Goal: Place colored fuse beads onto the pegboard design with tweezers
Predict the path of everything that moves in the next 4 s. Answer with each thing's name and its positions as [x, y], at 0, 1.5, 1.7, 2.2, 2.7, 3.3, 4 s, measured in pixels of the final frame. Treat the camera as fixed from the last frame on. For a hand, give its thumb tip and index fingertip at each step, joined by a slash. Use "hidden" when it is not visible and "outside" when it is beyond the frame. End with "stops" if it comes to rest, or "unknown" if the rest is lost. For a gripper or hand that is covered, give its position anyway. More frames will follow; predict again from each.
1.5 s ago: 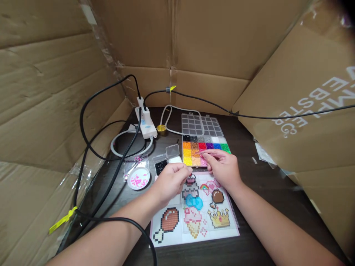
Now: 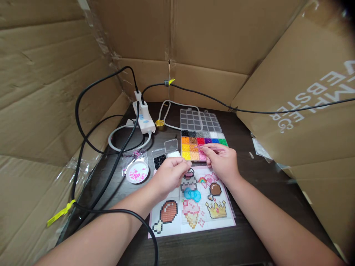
pink tweezers: [211, 149] [243, 202] [243, 203] [242, 202] [244, 201] [222, 140] [208, 149]
right hand: [201, 146]/[201, 148] [232, 199]/[228, 198] [231, 199]/[228, 198] [231, 200]/[228, 198] [233, 199]/[230, 197] [214, 136]/[211, 140] [200, 147]/[198, 147]

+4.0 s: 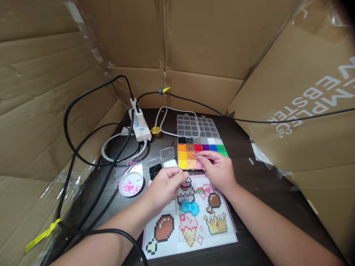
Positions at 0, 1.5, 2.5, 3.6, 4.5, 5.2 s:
pink tweezers: [206, 157] [247, 213] [244, 209] [245, 209] [245, 212] [243, 213]
right hand: [197, 156]/[196, 156] [235, 210]/[232, 208] [231, 207]/[228, 203] [233, 208]/[230, 206] [233, 210]/[230, 207] [231, 212]/[229, 208]

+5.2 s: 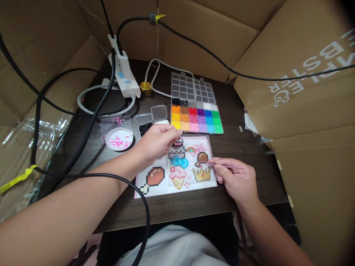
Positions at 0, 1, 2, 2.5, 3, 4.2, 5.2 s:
pink tweezers: [224, 165] [223, 166] [223, 164] [214, 112] [196, 118] [229, 123] [223, 167]
right hand: [214, 165]/[212, 162] [213, 165]/[212, 163] [216, 164]/[214, 162] [204, 109]/[201, 110] [188, 116]/[187, 116] [214, 121]/[210, 122] [211, 165]/[208, 163]

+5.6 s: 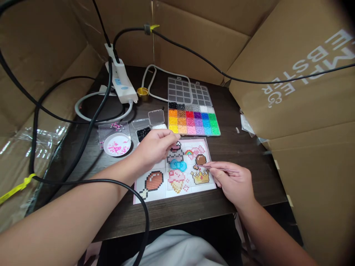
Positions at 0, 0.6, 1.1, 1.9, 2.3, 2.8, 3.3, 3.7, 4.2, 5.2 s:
pink tweezers: [220, 169] [221, 168] [204, 116] [191, 122] [193, 122] [226, 140] [220, 167] [219, 167] [219, 167] [214, 122]
right hand: [209, 168]/[206, 166] [211, 167]/[207, 165] [197, 115]/[195, 117] [186, 120]/[185, 121] [186, 120]/[185, 121] [213, 137]/[210, 137] [211, 166]/[207, 165] [209, 166]/[206, 165] [210, 167]/[206, 165] [205, 121]/[201, 122]

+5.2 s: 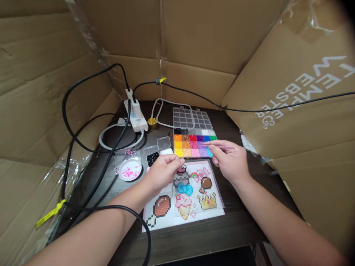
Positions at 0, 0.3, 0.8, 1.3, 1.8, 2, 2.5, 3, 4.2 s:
pink tweezers: [216, 146] [202, 145] [203, 146] [203, 146] [203, 146] [203, 146] [203, 146] [203, 146] [232, 188]
right hand: [208, 146]/[205, 146] [194, 143]/[193, 143] [196, 143]/[195, 145] [195, 144]/[195, 145] [195, 144]/[196, 145] [196, 144]/[196, 146] [195, 144]/[195, 145] [196, 144]/[195, 144] [221, 185]/[219, 186]

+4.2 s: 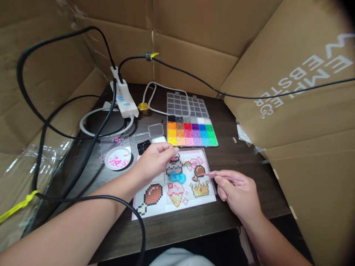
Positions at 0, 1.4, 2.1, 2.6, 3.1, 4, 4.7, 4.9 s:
pink tweezers: [224, 177] [224, 178] [195, 135] [195, 135] [195, 135] [210, 134] [221, 177] [220, 178]
right hand: [214, 175]/[211, 175] [215, 176]/[213, 174] [186, 132]/[186, 134] [187, 132]/[187, 134] [187, 132]/[187, 134] [201, 131]/[199, 133] [212, 176]/[209, 176] [211, 177]/[207, 177]

